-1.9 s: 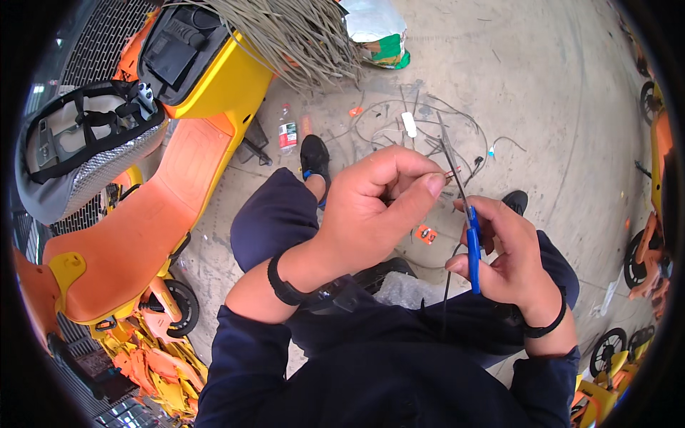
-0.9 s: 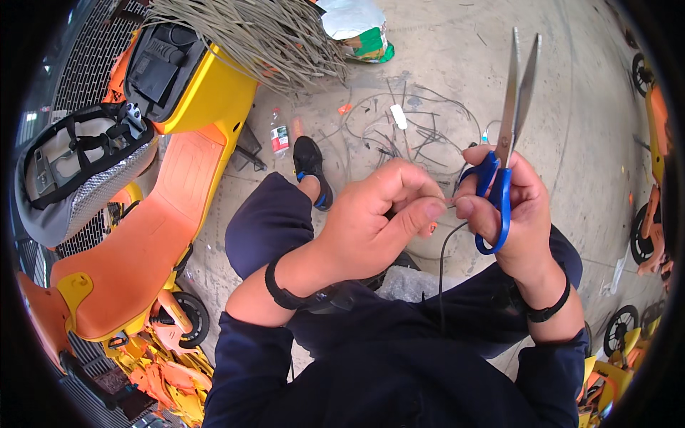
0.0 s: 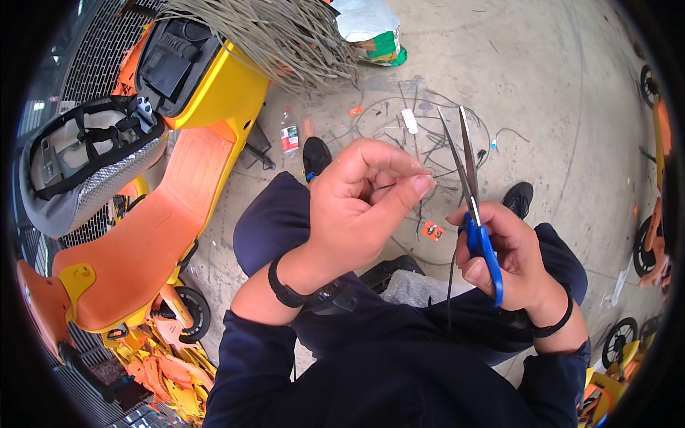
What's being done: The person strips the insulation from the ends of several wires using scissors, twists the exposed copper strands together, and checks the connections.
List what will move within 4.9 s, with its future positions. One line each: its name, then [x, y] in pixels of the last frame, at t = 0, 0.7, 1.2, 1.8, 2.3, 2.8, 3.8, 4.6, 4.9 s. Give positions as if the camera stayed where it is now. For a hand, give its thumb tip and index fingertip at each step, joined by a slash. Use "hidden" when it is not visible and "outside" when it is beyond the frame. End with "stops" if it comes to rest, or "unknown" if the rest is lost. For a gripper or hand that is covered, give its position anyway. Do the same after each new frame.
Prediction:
blue-handled scissors: [473, 210] [458, 219] [456, 224] [455, 220] [460, 211] [550, 172] [477, 202] [463, 217] [464, 217]
thin red and black wires: [430, 178] [422, 185] [418, 189] [418, 188] [417, 194] [402, 191] [430, 189] [412, 192] [413, 193]
left hand: [420, 186]/[407, 169] [408, 191]/[397, 176] [406, 198]/[398, 182] [406, 200]/[398, 180] [405, 203]/[390, 188] [392, 196]/[383, 184] [422, 197]/[411, 185] [430, 198]/[418, 169] [431, 201]/[422, 184]
right hand: [457, 272]/[457, 217] [444, 270]/[467, 212] [443, 281]/[461, 214] [442, 274]/[463, 214] [447, 263]/[472, 205] [540, 226]/[522, 178] [458, 260]/[470, 195] [451, 265]/[467, 207] [451, 264]/[467, 206]

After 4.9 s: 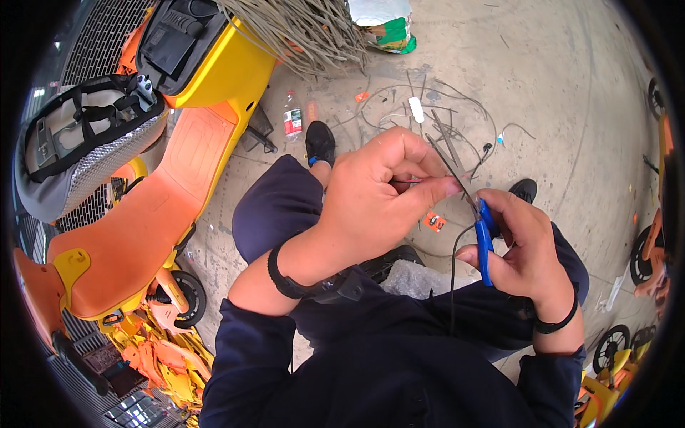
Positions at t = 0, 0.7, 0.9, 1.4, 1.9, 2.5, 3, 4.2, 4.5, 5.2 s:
blue-handled scissors: [475, 209] [623, 143] [557, 164] [498, 201] [507, 198] [515, 173] [539, 168] [540, 159] [540, 159] [532, 163]
thin red and black wires: [426, 181] [431, 164] [432, 163] [441, 171] [441, 175] [431, 176] [439, 193] [474, 179] [484, 209] [471, 195]
left hand: [443, 190]/[435, 171] [417, 168]/[411, 155] [423, 171]/[418, 159] [431, 182]/[427, 167] [441, 187]/[436, 169] [444, 185]/[441, 149] [450, 204]/[439, 175] [467, 183]/[472, 185] [471, 209]/[469, 200] [471, 207]/[467, 199]
right hand: [460, 257]/[479, 198] [604, 167]/[591, 135] [532, 196]/[540, 156] [498, 268]/[476, 217] [478, 267]/[485, 193] [498, 222]/[500, 169] [484, 220]/[496, 171] [497, 212]/[501, 165] [503, 203]/[502, 160] [491, 208]/[502, 154]

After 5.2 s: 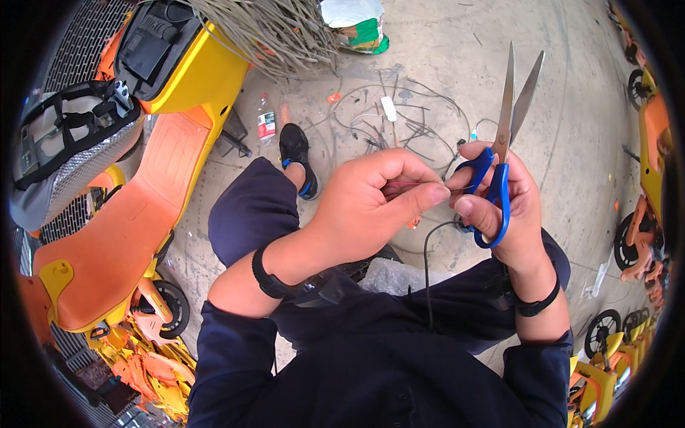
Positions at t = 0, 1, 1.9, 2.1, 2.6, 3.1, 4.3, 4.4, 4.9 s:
blue-handled scissors: [502, 152] [504, 143] [503, 140] [460, 176] [490, 155] [437, 193] [504, 161] [465, 180] [448, 182]
thin red and black wires: [441, 186] [447, 191] [425, 154] [412, 133] [423, 157] [416, 145] [399, 139] [408, 144] [423, 158]
left hand: [440, 198]/[437, 190] [441, 202]/[436, 194] [417, 155]/[417, 156] [400, 134]/[402, 137] [413, 159]/[407, 158] [407, 152]/[400, 152] [386, 143]/[384, 143] [395, 146]/[393, 146] [414, 156]/[412, 161]
right hand: [461, 198]/[471, 145] [470, 186]/[473, 144] [481, 174]/[476, 143] [443, 223]/[442, 180] [480, 182]/[468, 162] [426, 252]/[427, 204] [498, 209]/[481, 167] [456, 240]/[450, 186] [433, 248]/[433, 196]

